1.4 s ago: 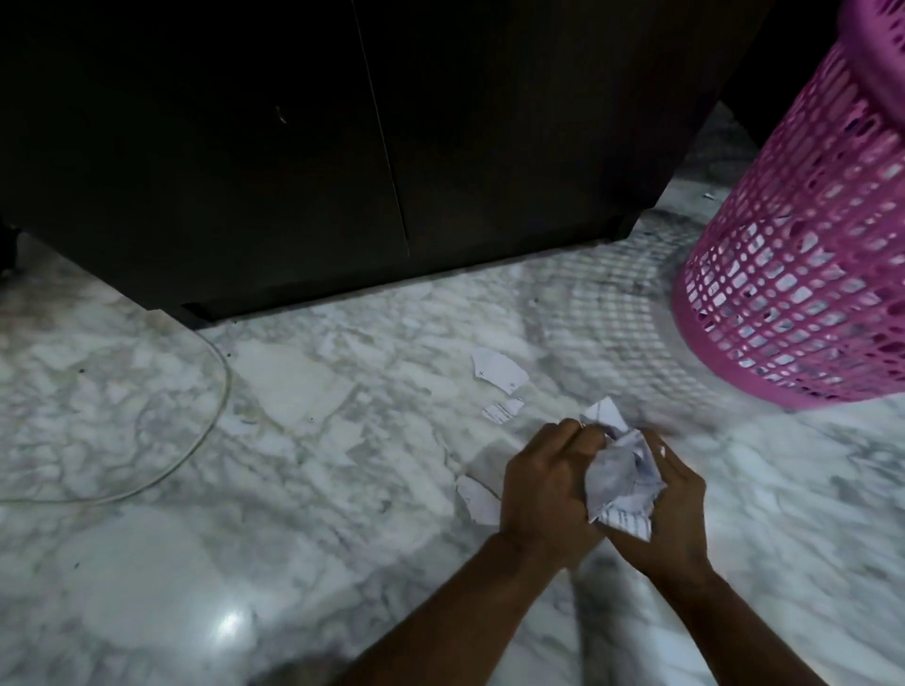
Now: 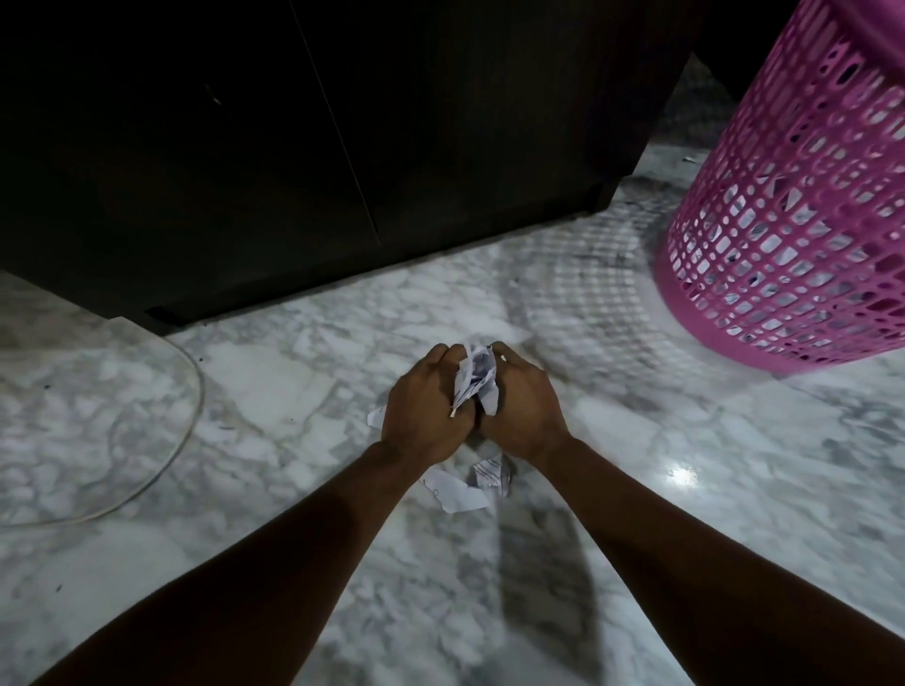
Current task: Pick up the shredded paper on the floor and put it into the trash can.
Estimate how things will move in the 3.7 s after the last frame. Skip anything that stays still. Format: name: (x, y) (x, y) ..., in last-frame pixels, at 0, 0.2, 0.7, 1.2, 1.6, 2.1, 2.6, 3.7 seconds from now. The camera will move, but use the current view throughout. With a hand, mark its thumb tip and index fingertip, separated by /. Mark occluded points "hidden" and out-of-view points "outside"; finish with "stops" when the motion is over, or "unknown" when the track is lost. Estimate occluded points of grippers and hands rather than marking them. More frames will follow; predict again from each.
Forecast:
crumpled bunch of white paper: (475, 378) (486, 356) outside hidden hidden hidden hidden hidden
torn white paper scrap: (475, 384) (475, 384) (475, 384) (475, 384) (475, 384) (475, 384) (466, 407) hidden
left hand: (467, 386)/(465, 370) (479, 368)/(474, 355) outside outside outside (478, 407)/(493, 351) (450, 403)/(468, 398) outside
right hand: (478, 400)/(473, 382) (484, 365)/(485, 368) unknown

